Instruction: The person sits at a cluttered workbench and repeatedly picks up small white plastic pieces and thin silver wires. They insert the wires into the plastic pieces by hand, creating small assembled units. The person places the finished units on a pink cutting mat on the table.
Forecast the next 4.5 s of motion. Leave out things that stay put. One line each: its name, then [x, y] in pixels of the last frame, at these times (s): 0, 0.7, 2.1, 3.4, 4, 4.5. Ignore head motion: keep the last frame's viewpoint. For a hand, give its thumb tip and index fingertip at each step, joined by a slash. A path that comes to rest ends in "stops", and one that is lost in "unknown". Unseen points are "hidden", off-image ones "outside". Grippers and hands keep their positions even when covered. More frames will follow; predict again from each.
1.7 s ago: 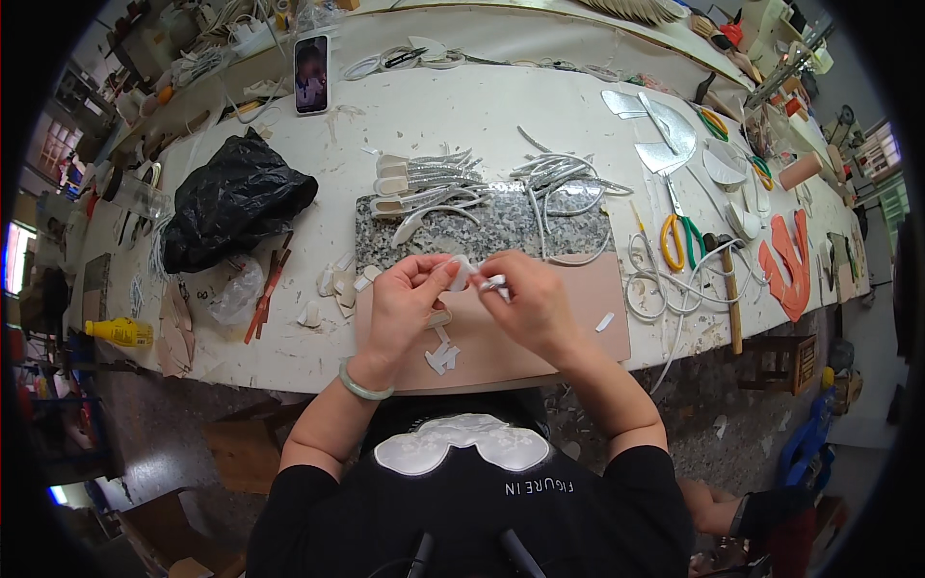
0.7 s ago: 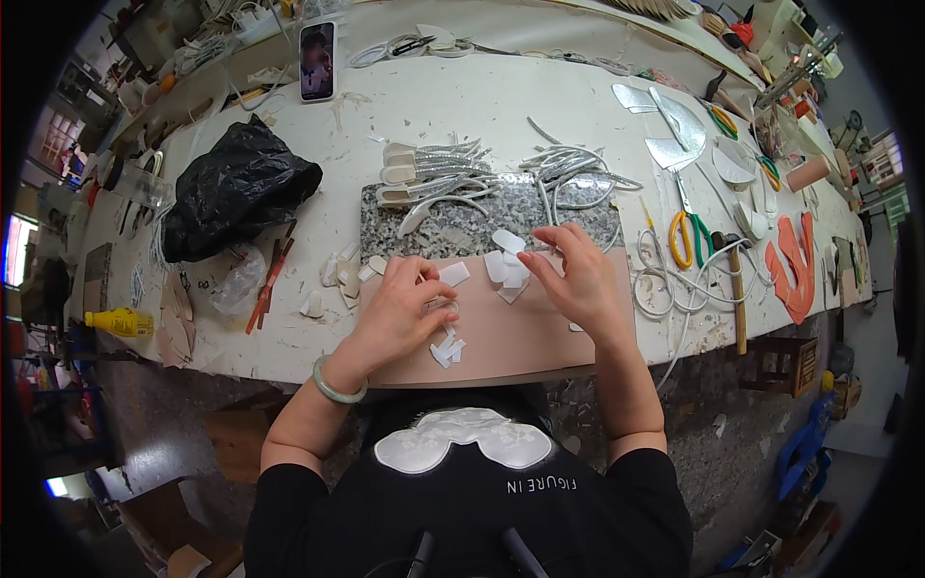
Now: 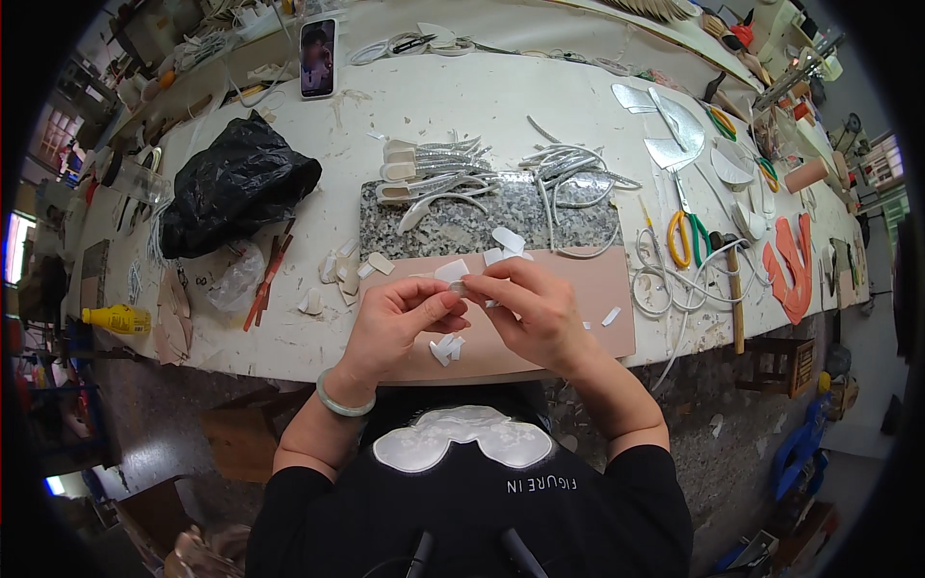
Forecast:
white rounded tab: [451, 270] [451, 270] [451, 270] [451, 270] [454, 270] [466, 298]
beige rounded tab: [457, 288] [472, 303] [467, 317] [467, 334] [496, 320] [490, 315]
short silver strip: hidden hidden hidden [501, 337] [535, 326] [530, 321]
left hand: [444, 296]/[458, 287] [453, 310]/[468, 309] [457, 324]/[464, 299] [471, 336]/[475, 319] [451, 280]/[451, 251] [464, 306]/[477, 284]
right hand: [485, 304]/[472, 280] [501, 325]/[488, 301] [503, 323]/[501, 284] [495, 348]/[485, 301] [519, 333]/[519, 284] [514, 335]/[511, 306]

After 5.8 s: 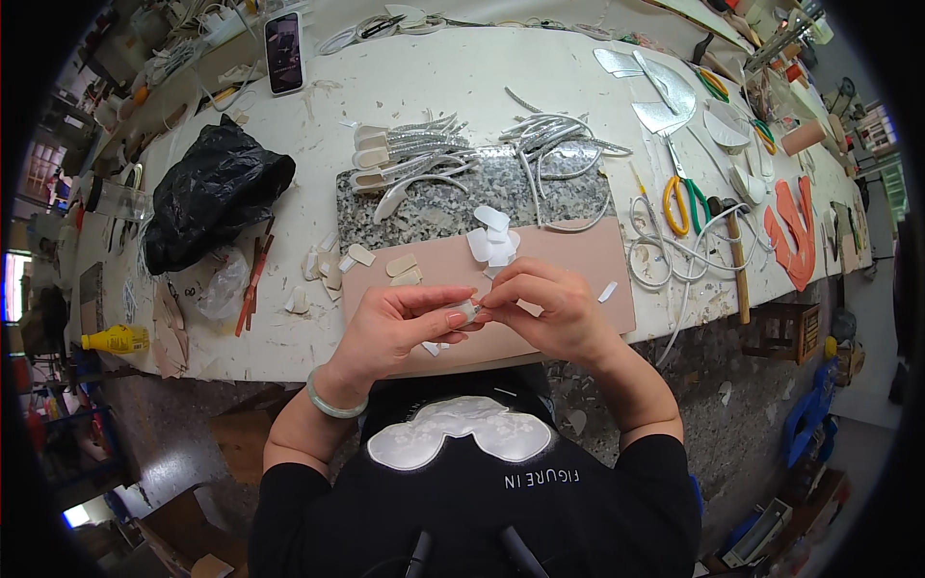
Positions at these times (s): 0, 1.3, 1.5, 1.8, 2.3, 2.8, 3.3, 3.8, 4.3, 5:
beige rounded tab: [400, 264] [404, 276] [404, 276] [404, 275] [407, 278] [435, 286] [453, 294] [438, 309] [441, 318] [445, 323]
long silver cord: [533, 194] [533, 194] [533, 194] [533, 194] [533, 194] [544, 201] [552, 214] stops
left hand: [455, 313]/[471, 291] [404, 278]/[391, 265] [401, 281]/[390, 272] [402, 286]/[391, 274] [400, 278]/[402, 267] [422, 294]/[433, 276] [433, 308]/[447, 298] [432, 315]/[448, 314] [439, 328]/[446, 323] [441, 324]/[436, 288]
right hand: [489, 313]/[490, 302] [507, 135]/[519, 130] [531, 175]/[540, 163] [596, 192]/[590, 180] [557, 229]/[561, 223] [554, 251]/[558, 247] [468, 308]/[462, 282] [469, 320]/[447, 307] [461, 328]/[451, 318] [465, 337]/[462, 315]

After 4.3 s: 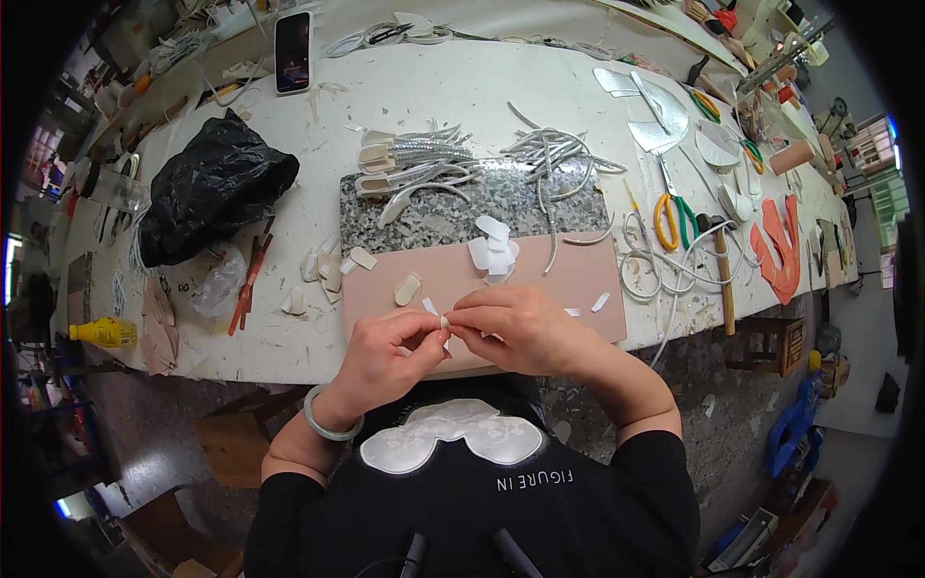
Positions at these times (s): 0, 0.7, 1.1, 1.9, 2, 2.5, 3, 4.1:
beige rounded tab: [444, 322] [448, 327] [446, 313] [453, 315] [453, 315] [453, 313] [453, 326] [482, 296]
short silver strip: hidden hidden hidden [470, 317] [470, 317] [467, 318] [472, 328] [507, 295]
left hand: [441, 332]/[447, 328] [443, 329]/[440, 293] [437, 319]/[440, 298] [445, 324]/[453, 298] [446, 324]/[455, 295] [448, 318]/[456, 288] [459, 332]/[468, 300] [471, 255]/[477, 239]
right hand: [463, 332]/[454, 322] [467, 341]/[465, 320] [482, 309]/[488, 296] [481, 325]/[481, 316] [481, 325]/[480, 319] [478, 326]/[477, 320] [475, 340]/[479, 329] [516, 307]/[509, 289]

